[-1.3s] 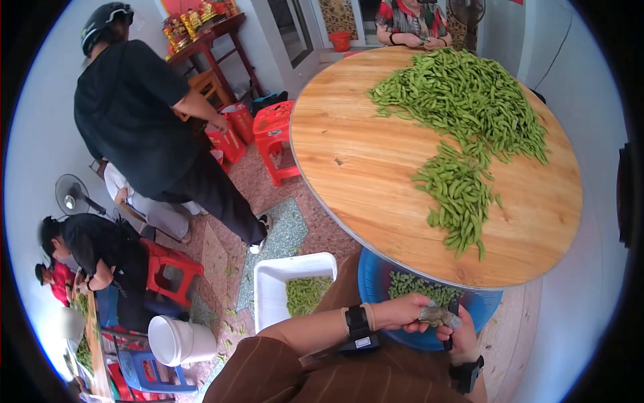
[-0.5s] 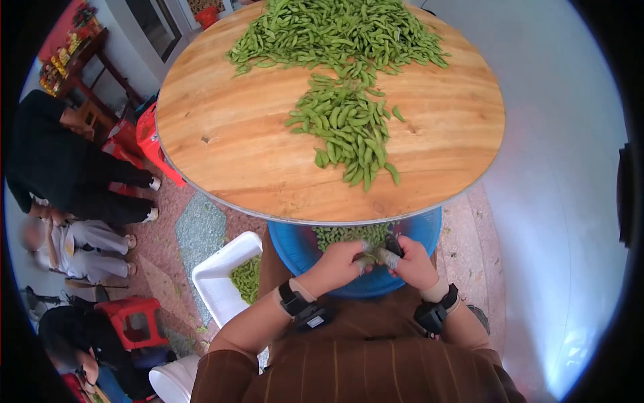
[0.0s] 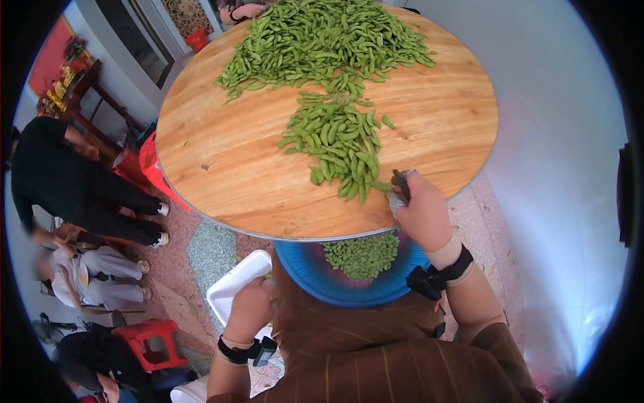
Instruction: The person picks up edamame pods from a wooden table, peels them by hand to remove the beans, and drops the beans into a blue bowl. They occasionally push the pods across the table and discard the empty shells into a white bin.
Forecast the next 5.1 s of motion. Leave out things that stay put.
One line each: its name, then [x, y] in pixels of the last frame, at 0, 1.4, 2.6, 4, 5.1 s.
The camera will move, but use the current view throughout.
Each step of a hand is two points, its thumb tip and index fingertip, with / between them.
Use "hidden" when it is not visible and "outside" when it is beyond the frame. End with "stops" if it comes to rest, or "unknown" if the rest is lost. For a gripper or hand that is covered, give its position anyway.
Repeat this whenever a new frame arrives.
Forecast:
small black knife: [401, 185] [396, 270] [386, 256] [368, 265] [396, 231]
green edamame pod: [382, 186] [370, 250] [372, 252] [352, 274] hidden
green edamame pod: hidden hidden hidden [365, 195] [368, 232]
left hand: [274, 296]/[273, 287] [376, 262]/[381, 250] [365, 261]/[372, 262] [338, 274]/[345, 276] [355, 246]/[363, 248]
right hand: [399, 198]/[404, 186] [385, 255]/[378, 259] [380, 271]/[379, 250] [374, 277]/[375, 264] [391, 250]/[388, 222]

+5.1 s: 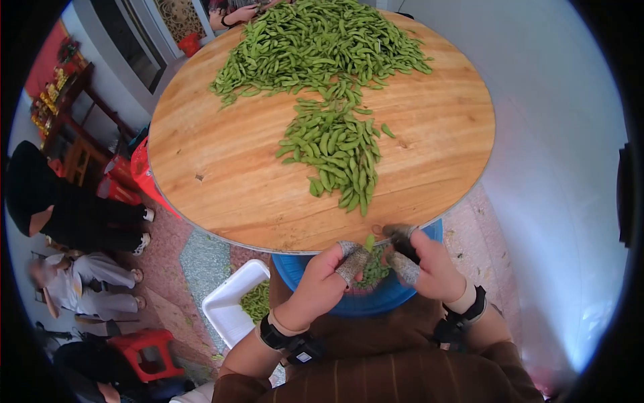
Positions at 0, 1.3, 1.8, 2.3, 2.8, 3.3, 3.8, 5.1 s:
small black knife: [401, 243] [389, 270] [407, 262] [483, 231] [406, 251] [395, 258] [393, 268] [389, 261]
green edamame pod: [369, 243] [365, 268] [365, 272] [363, 267] [369, 277] [363, 262] [367, 267] [364, 283]
left hand: [359, 260]/[367, 261] [358, 286]/[362, 272] [371, 287]/[380, 284] [369, 283]/[373, 277] [377, 287]/[380, 275] [371, 275]/[376, 259] [359, 274]/[365, 268] [368, 273]/[377, 277]
right hand: [396, 262]/[392, 235] [386, 277]/[374, 276] [403, 272]/[389, 261] [477, 229]/[477, 222] [393, 266]/[390, 264] [386, 271]/[378, 267] [392, 283]/[377, 265] [377, 270]/[382, 273]

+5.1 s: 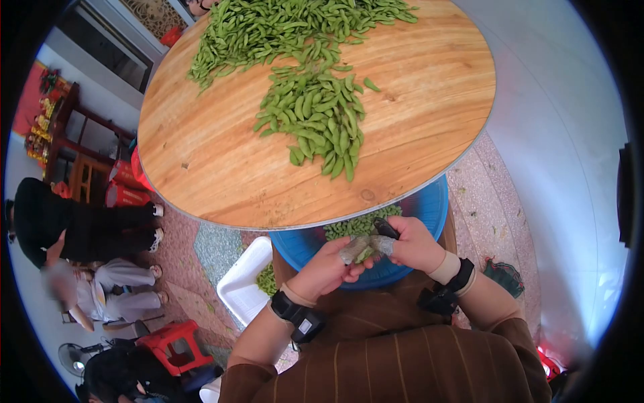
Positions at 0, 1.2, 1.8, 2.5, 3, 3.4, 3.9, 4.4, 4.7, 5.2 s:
small black knife: [385, 229] [391, 230] [377, 150] [385, 223] [389, 239] [380, 238] [392, 236] [366, 257] [358, 197] [387, 214]
green edamame pod: [349, 169] [349, 169] [349, 169] [363, 216] [372, 239] [363, 232] [373, 239] [338, 265] hidden hidden
green edamame pod: hidden hidden hidden [349, 170] [349, 170] [349, 170] [349, 170] [349, 170] [349, 170] [354, 212]
left hand: [363, 244]/[373, 248] [359, 256]/[367, 238] [272, 285]/[266, 269] [356, 248]/[367, 234] [361, 262]/[361, 258] [348, 251]/[352, 234] [356, 253]/[365, 246] [319, 276]/[330, 261] [273, 281]/[272, 265] [347, 234]/[360, 221]
right hand: [373, 240]/[380, 243] [384, 242]/[393, 239] [378, 161]/[384, 151] [385, 244]/[378, 223] [387, 254]/[371, 240] [374, 245]/[368, 245] [377, 250]/[383, 235] [376, 264]/[375, 251] [355, 211]/[366, 200] [371, 227]/[371, 226]

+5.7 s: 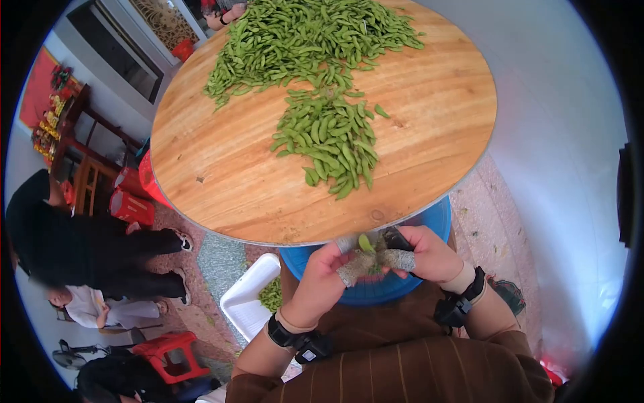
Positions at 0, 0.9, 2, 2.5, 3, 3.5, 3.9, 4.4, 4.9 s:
small black knife: [396, 241] [386, 252] [393, 258] [387, 254] [395, 259] [395, 252] [396, 246] [393, 246] [398, 240]
green edamame pod: [365, 244] [364, 246] [371, 247] [368, 256] [374, 258] [380, 277] [380, 263] stops
left hand: [368, 257]/[375, 240] [356, 264]/[363, 254] [363, 262]/[372, 257] [369, 270]/[368, 258] [363, 266]/[370, 274] [372, 281]/[381, 286] [378, 267]/[383, 270] [373, 261]/[381, 266] [372, 272]/[383, 266]
right hand: [383, 258]/[377, 254] [390, 266]/[377, 261] [388, 262]/[374, 260] [383, 264]/[371, 262] [392, 269]/[376, 260] [387, 272]/[389, 272] [389, 261]/[391, 256] [384, 262]/[388, 257] [388, 255]/[390, 254]

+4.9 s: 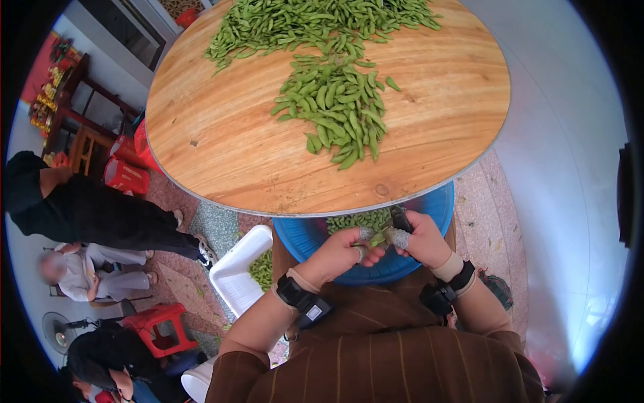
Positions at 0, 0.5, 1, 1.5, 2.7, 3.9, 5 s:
small black knife: [401, 220] [393, 228] [389, 237] [382, 143] [404, 224] [411, 225] [402, 221]
green edamame pod: [377, 239] [372, 237] [356, 240] hidden hidden hidden hidden
green edamame pod: hidden hidden [375, 150] [372, 148] [374, 210] [374, 241] [372, 233]
left hand: [370, 252]/[382, 246] [369, 242]/[377, 233] [351, 247]/[359, 233] [271, 268]/[276, 251] [369, 233]/[373, 228] [377, 251]/[386, 237] [361, 234]/[368, 219]
right hand: [389, 235]/[390, 235] [384, 240]/[389, 231] [392, 244]/[392, 235] [382, 157]/[392, 144] [395, 243]/[392, 220] [399, 233]/[398, 219] [387, 231]/[388, 231]

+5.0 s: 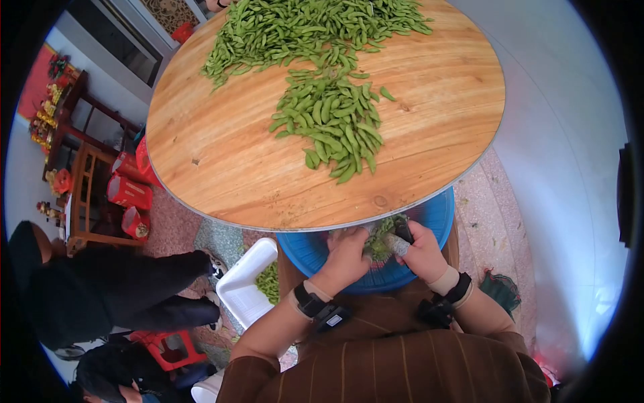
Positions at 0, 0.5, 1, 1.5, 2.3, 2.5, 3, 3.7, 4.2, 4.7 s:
small black knife: [402, 230] [398, 191] [405, 191] [393, 234] [397, 238] [395, 238] [397, 243] [392, 248] [366, 166] [401, 216]
green edamame pod: [371, 163] [371, 163] [384, 192] [369, 229] [378, 238] [375, 239] [376, 245] [376, 266] hidden hidden
green edamame pod: hidden hidden hidden hidden hidden hidden hidden [346, 175] [346, 175] [377, 216]
left hand: [363, 244]/[369, 229] [279, 270]/[278, 253] [340, 251]/[347, 237] [361, 248]/[373, 239] [360, 255]/[365, 240] [374, 260]/[375, 249] [366, 261]/[375, 264] [365, 278]/[371, 280] [292, 288]/[280, 282] [356, 240]/[365, 219]
right hand: [387, 240]/[389, 240] [392, 201]/[402, 192] [394, 207]/[399, 189] [391, 257]/[388, 239] [396, 251]/[383, 245] [392, 252]/[382, 250] [387, 256]/[385, 238] [381, 269]/[388, 265] [366, 181]/[374, 166] [385, 233]/[385, 215]

